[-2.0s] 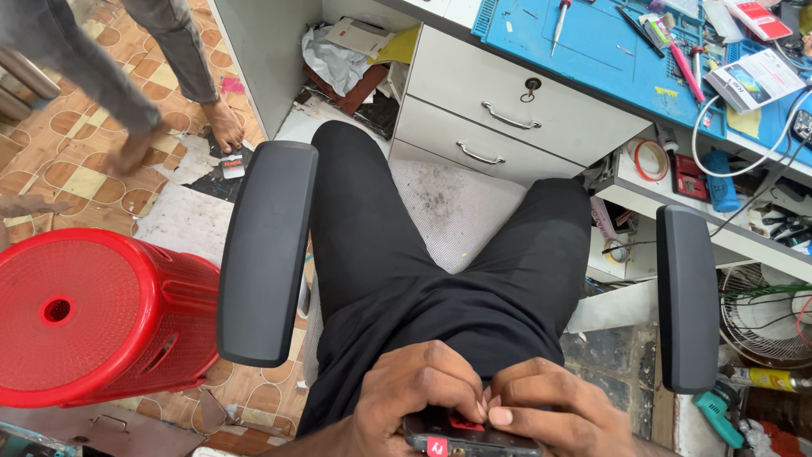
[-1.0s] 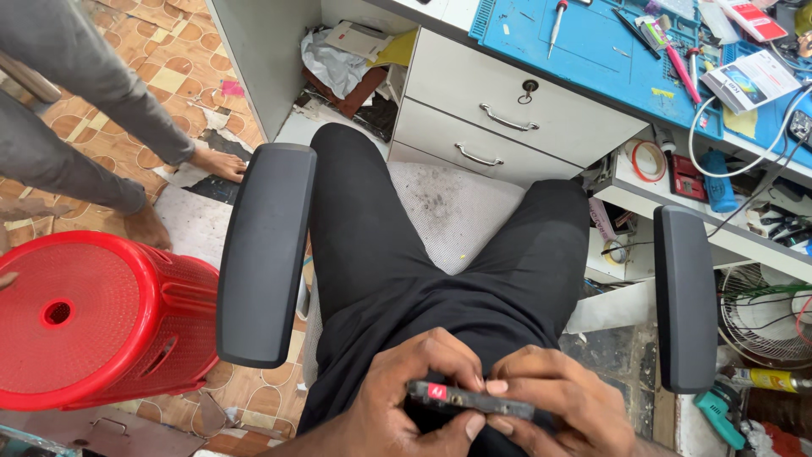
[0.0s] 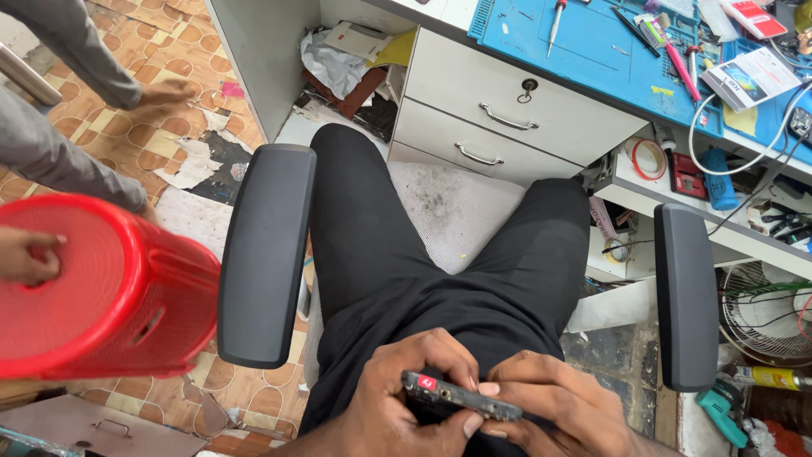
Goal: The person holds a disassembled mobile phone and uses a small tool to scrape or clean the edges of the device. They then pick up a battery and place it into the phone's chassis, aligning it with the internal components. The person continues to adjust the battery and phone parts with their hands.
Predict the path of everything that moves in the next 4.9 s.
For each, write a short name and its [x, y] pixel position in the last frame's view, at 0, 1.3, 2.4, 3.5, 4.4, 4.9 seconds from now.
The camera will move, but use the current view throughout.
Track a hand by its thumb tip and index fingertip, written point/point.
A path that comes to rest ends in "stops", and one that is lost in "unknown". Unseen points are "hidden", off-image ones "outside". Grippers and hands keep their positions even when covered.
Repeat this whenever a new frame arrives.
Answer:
opened black smartphone with red tab: [459, 400] [467, 420] [433, 333] [402, 330] [433, 323] [414, 394]
left hand: [477, 416]/[463, 385] [484, 433]/[469, 398] [429, 336]/[440, 298] [332, 266]/[400, 267] [378, 293]/[397, 286] [392, 408]/[382, 379]
right hand: [489, 419]/[501, 382] [492, 434]/[499, 398] [460, 390]/[461, 369] [451, 381]/[454, 314] [451, 360]/[463, 332] [471, 373]/[480, 350]

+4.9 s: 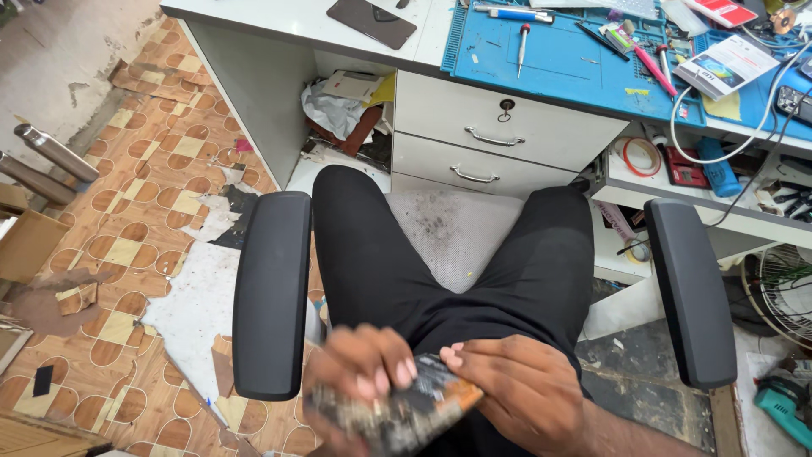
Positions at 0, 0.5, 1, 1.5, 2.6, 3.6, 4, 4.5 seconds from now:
opened black smartphone with red tab: [400, 405] [512, 413] [422, 394] [421, 382] [424, 378] [425, 378] [427, 377] [430, 386]
left hand: [376, 418]/[368, 393] [445, 444]/[436, 451] [372, 399]/[389, 369] [381, 340]/[406, 331] [395, 330]/[409, 326] [395, 328]/[411, 325] [400, 325]/[415, 324] [401, 334]/[416, 333]
right hand: [458, 382]/[459, 358] [539, 399]/[528, 401] [454, 411]/[463, 388] [463, 387]/[450, 383] [462, 376]/[454, 374] [466, 375]/[458, 375] [467, 372]/[459, 372] [469, 381]/[461, 381]

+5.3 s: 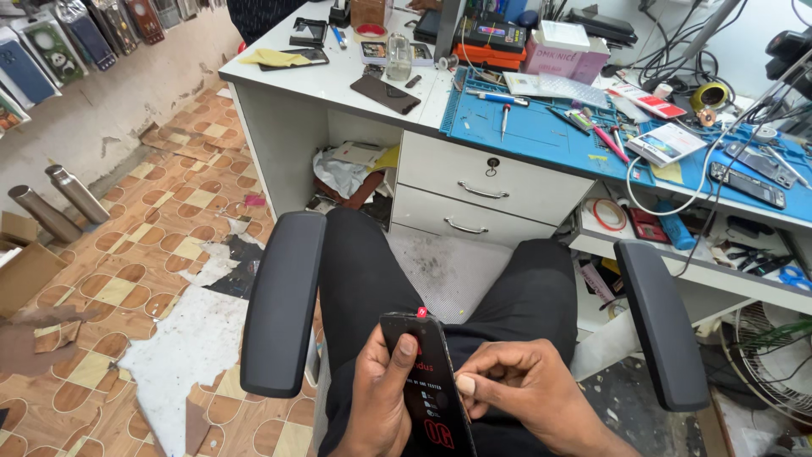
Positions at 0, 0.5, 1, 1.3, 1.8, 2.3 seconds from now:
opened black smartphone with red tab: [429, 386] [427, 377] [418, 335] [445, 263] [459, 128] [444, 95]
left hand: [407, 334]/[419, 334] [406, 324]/[416, 330] [397, 290]/[407, 290] [420, 214]/[435, 218] [421, 89]/[479, 102] [412, 69]/[460, 84]
right hand: [463, 379]/[455, 382] [466, 367]/[458, 372] [453, 373]/[444, 370] [466, 298]/[455, 302] [469, 154]/[466, 153] [470, 129]/[471, 143]

